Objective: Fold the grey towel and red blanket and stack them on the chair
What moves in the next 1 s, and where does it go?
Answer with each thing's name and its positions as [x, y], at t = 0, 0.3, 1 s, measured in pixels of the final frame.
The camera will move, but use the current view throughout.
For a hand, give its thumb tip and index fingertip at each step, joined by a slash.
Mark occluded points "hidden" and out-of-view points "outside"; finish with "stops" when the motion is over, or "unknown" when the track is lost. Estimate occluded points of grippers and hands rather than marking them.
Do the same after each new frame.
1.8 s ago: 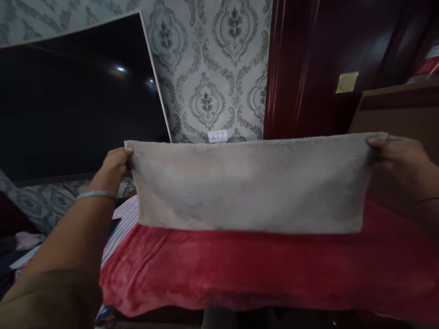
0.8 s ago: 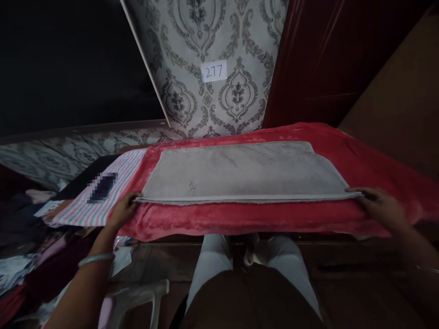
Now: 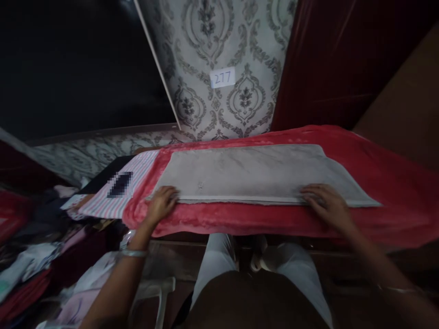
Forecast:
grey towel: [252, 175] [253, 176] [243, 172]
right hand: [305, 197]/[300, 194] [282, 202]/[277, 198] [285, 199]/[277, 199]

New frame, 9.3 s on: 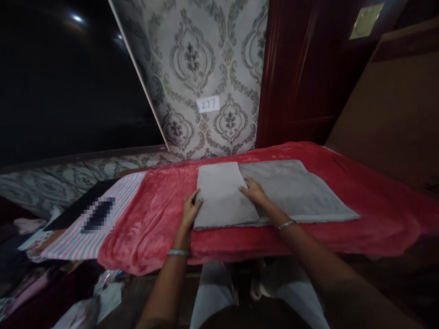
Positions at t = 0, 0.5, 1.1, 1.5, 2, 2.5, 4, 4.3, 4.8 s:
grey towel: [257, 193] [257, 193] [258, 192] [257, 191] [258, 189] [258, 188] [258, 188] [258, 188] [246, 195]
left hand: [202, 199]/[199, 190] [201, 200]/[199, 191] [199, 201]/[198, 192] [199, 202]/[200, 193] [198, 204]/[200, 194] [198, 204]/[200, 194] [239, 172]/[236, 166] [238, 182]/[236, 174] [267, 218]/[272, 213]

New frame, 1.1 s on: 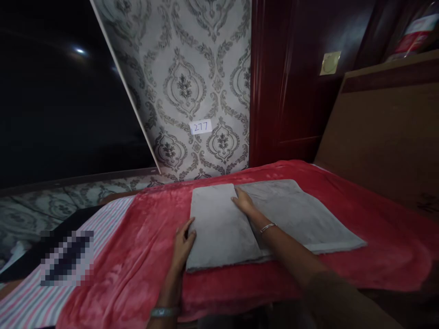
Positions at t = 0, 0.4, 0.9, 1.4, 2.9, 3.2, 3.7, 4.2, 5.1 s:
grey towel: [259, 222] [258, 220] [258, 218] [259, 216] [259, 216] [259, 216] [245, 221] [252, 216] [270, 208]
left hand: [193, 231]/[193, 219] [193, 233]/[194, 220] [193, 235]/[195, 222] [193, 235]/[195, 222] [236, 194]/[233, 187] [235, 205]/[233, 196] [271, 250]/[275, 242] [281, 233]/[279, 238] unknown
right hand: [234, 199]/[234, 189] [237, 199]/[235, 190] [235, 190]/[231, 186] [220, 201]/[225, 191] [231, 265]/[224, 236] [264, 250]/[255, 231] [334, 219]/[334, 217] [336, 222]/[335, 225] [342, 223]/[338, 232]

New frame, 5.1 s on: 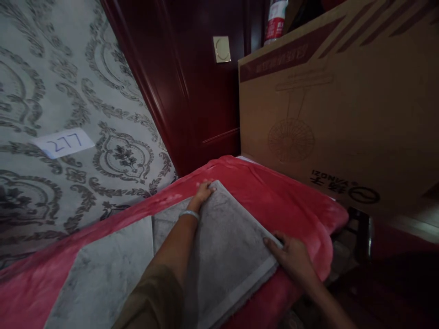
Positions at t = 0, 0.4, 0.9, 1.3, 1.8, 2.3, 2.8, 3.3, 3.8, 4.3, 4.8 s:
grey towel: [178, 265] [170, 278] [142, 309] outside outside [114, 326] [111, 327] outside outside outside outside
right hand: [266, 238]/[267, 246] [266, 238]/[262, 238] [222, 220]/[223, 226] outside outside [188, 283]/[189, 265] [183, 291]/[185, 275] [173, 299]/[177, 278] [168, 307]/[174, 281] unknown

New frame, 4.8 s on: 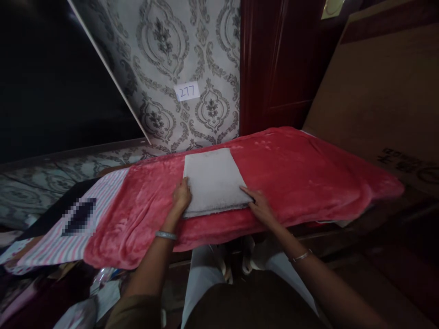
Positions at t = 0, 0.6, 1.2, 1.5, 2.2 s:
left hand: [188, 188]/[186, 178] [184, 196]/[182, 188] [182, 198]/[181, 192] [195, 181]/[196, 172] [199, 162]/[199, 158]
right hand: [250, 204]/[239, 187] [250, 205]/[238, 190] [213, 209]/[205, 191] [198, 222]/[189, 203] [200, 223]/[191, 201]

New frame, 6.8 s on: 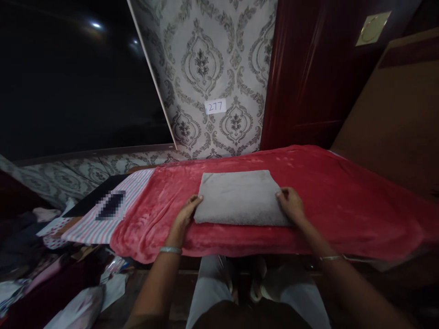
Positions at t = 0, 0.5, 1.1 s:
left hand: [205, 198]/[203, 199] [205, 209]/[203, 214] [199, 194]/[197, 195]
right hand: [274, 193]/[275, 190] [252, 205]/[253, 192] [249, 190]/[249, 180]

